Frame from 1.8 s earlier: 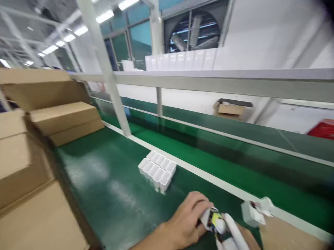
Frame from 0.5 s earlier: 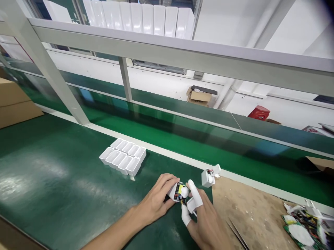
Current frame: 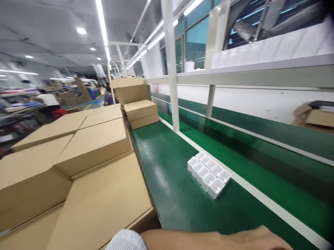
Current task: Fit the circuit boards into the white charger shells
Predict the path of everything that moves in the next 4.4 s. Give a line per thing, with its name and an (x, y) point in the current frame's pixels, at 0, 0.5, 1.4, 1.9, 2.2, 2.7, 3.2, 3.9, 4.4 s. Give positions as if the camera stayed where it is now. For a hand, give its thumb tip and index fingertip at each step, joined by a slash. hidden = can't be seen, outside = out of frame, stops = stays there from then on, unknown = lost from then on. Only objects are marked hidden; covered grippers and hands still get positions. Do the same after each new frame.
left hand: outside outside outside outside outside/(300, 239) outside/(292, 231) outside/(282, 216) outside/(305, 232) outside

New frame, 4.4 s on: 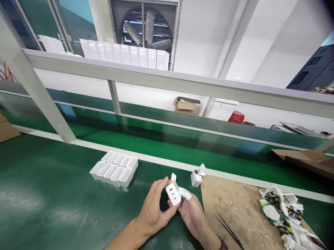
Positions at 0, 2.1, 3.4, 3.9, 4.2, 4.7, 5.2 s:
white charger shell: (174, 194) (188, 175) stops
white charger shell: (126, 177) (161, 187) (167, 192) stops
circuit board with plug cap: hidden (245, 209) (176, 189) stops
left hand: (172, 201)/(168, 179) (167, 195)/(165, 186) (164, 197)/(167, 175) stops
right hand: (180, 189)/(173, 190) (250, 216)/(243, 205) (187, 200)/(183, 183) (186, 197)/(184, 177) (185, 197)/(184, 177) (185, 198)/(183, 177) (186, 200)/(182, 179)

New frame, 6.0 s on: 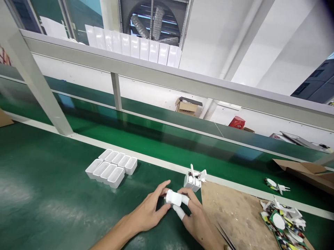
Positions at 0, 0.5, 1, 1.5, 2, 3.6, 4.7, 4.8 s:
white charger shell: (171, 199) (171, 198) (171, 195) (172, 199) (172, 183) (182, 179) stops
circuit board with plug cap: (175, 199) (169, 195) (169, 192) (172, 187) (172, 180) hidden hidden hidden
white charger shell: (131, 165) (131, 165) (131, 165) (131, 165) (131, 165) (164, 193) stops
left hand: (168, 205)/(169, 181) (170, 206)/(161, 172) (163, 195)/(162, 173) (178, 210)/(168, 180) (170, 189)/(168, 168) (162, 202)/(165, 191) (161, 205)/(164, 177) (161, 203)/(164, 177)
right hand: (179, 206)/(171, 195) (176, 206)/(170, 196) (174, 205)/(169, 192) (179, 196)/(171, 196) (205, 189)/(208, 178) unknown

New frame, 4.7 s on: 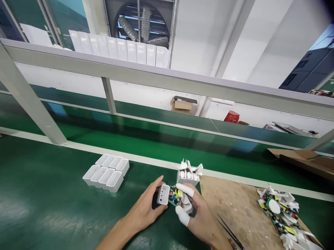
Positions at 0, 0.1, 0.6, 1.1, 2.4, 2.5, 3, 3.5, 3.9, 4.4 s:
white charger shell: (163, 194) (163, 194) (164, 195) (164, 195) (167, 196) (168, 196) (168, 194) (169, 197) (173, 202) (163, 182)
circuit board with plug cap: (176, 197) (175, 195) (172, 196) (172, 196) (166, 194) (166, 193) (166, 191) (168, 186) (165, 182) (163, 178)
left hand: (161, 204)/(162, 177) (161, 202)/(162, 177) (162, 202)/(165, 179) (163, 201)/(165, 178) (162, 196)/(163, 176) (162, 198)/(160, 174) (158, 187)/(164, 187) (164, 193)/(161, 176) (172, 207)/(170, 185) (164, 188)/(162, 172)
right hand: (182, 206)/(178, 186) (181, 207)/(177, 185) (180, 206)/(174, 186) (179, 206)/(175, 184) (173, 205)/(165, 193) (175, 203)/(166, 192) (173, 204)/(167, 195) (172, 199)/(167, 191) (176, 195)/(169, 194) (195, 186)/(195, 178)

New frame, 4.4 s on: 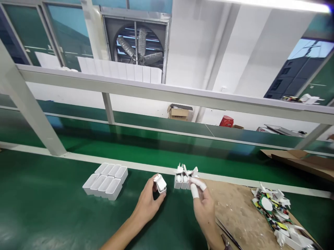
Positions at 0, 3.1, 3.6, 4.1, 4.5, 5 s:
white charger shell: (161, 185) (125, 136) stops
white charger shell: (113, 189) (114, 189) (130, 191) (147, 194) (160, 196) (162, 199)
circuit board with plug cap: hidden hidden (286, 228) (263, 211) (179, 202) (174, 194)
left hand: (162, 192)/(160, 177) (117, 194)/(111, 199) unknown
right hand: (190, 188)/(191, 180) (188, 209)/(183, 191) (292, 236)/(282, 218) (269, 205)/(260, 194) (191, 209)/(185, 195) (183, 202)/(178, 187)

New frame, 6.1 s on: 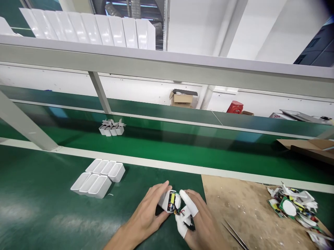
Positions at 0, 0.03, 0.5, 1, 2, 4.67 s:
white charger shell: (167, 201) (167, 201) (169, 201) (169, 204) (171, 198) (198, 180)
circuit board with plug cap: (175, 202) (175, 202) (176, 202) (165, 202) (167, 193) (196, 172)
white charger shell: (117, 172) (117, 172) (117, 172) (117, 172) (117, 172) (161, 186)
left hand: (166, 207)/(168, 183) (167, 207)/(168, 183) (168, 209)/(170, 184) (163, 211)/(165, 180) (164, 197)/(165, 187) (161, 197)/(158, 198)
right hand: (188, 213)/(182, 191) (188, 213)/(182, 191) (186, 213)/(182, 191) (181, 215)/(171, 205) (178, 205)/(171, 199) (233, 196)/(222, 196)

